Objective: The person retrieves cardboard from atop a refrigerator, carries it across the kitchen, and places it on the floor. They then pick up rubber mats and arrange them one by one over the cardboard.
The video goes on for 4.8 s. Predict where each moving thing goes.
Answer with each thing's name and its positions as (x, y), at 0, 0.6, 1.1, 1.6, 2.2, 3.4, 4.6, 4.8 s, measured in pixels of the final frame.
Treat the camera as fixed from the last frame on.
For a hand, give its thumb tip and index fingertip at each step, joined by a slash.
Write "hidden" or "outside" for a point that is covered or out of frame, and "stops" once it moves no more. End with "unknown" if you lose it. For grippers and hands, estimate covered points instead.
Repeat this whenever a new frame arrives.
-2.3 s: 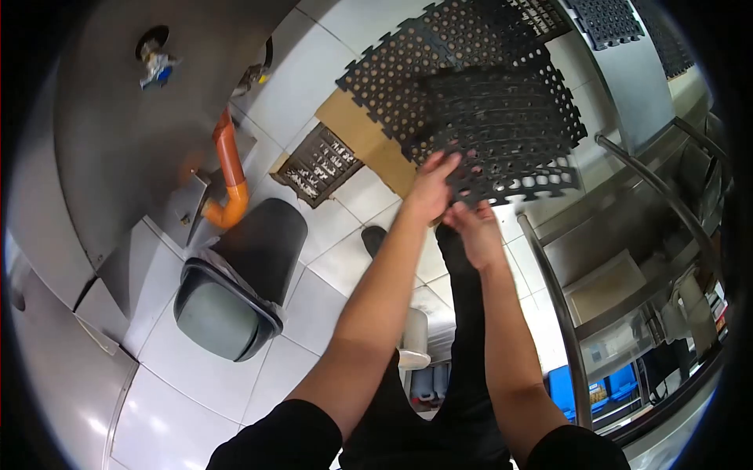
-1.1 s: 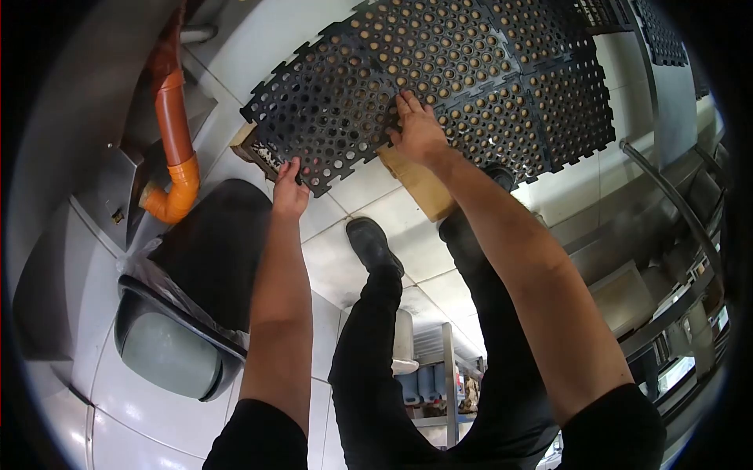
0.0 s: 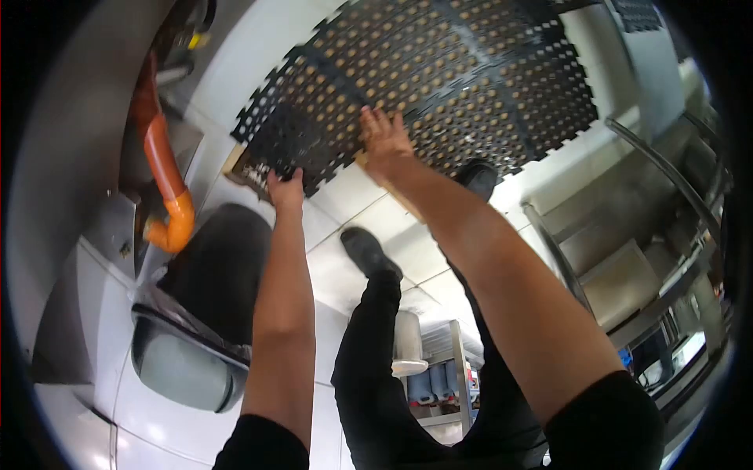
black perforated rubber mat: (637, 14) hidden (632, 7) (579, 105) (375, 306) (368, 224) (398, 267) (398, 267)
left hand: (299, 169)/(277, 169) (413, 182)/(395, 160) (443, 212)/(426, 199) (552, 162)/(531, 138) (370, 333)/(358, 308) (355, 237)/(363, 246) (394, 411)/(386, 396) (371, 422)/(359, 401)
right hand: (373, 152)/(365, 117) (624, 34)/(639, 37) (611, 32)/(626, 44) (540, 194)/(561, 201) (456, 262)/(470, 234) (408, 200)/(407, 167) (550, 358)/(555, 337) (569, 373)/(570, 350)

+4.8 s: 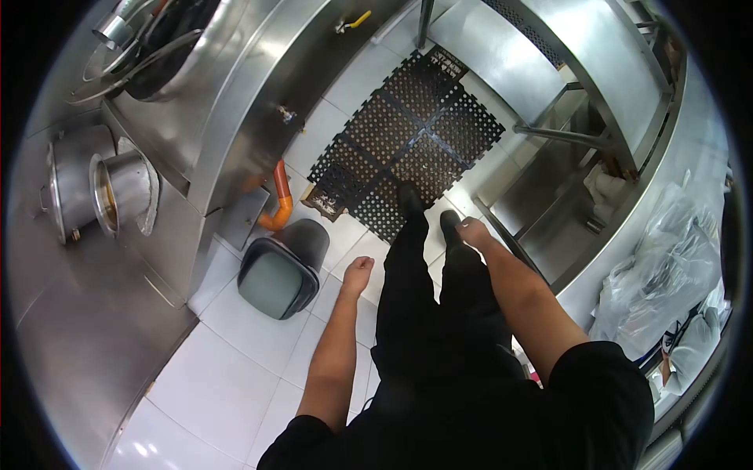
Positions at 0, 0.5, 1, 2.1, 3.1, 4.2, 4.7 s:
left hand: (370, 259)/(367, 260) (333, 237)/(330, 234) (297, 225)/(295, 224) (286, 232)/(284, 229) (508, 368)/(515, 347) (613, 386)/(619, 379) (624, 380)/(632, 372)
right hand: (457, 225)/(463, 223) (481, 191)/(486, 189) (481, 209)/(483, 211) (462, 291)/(464, 289) (487, 362)/(479, 357) (531, 384)/(528, 382) (603, 370)/(601, 367)

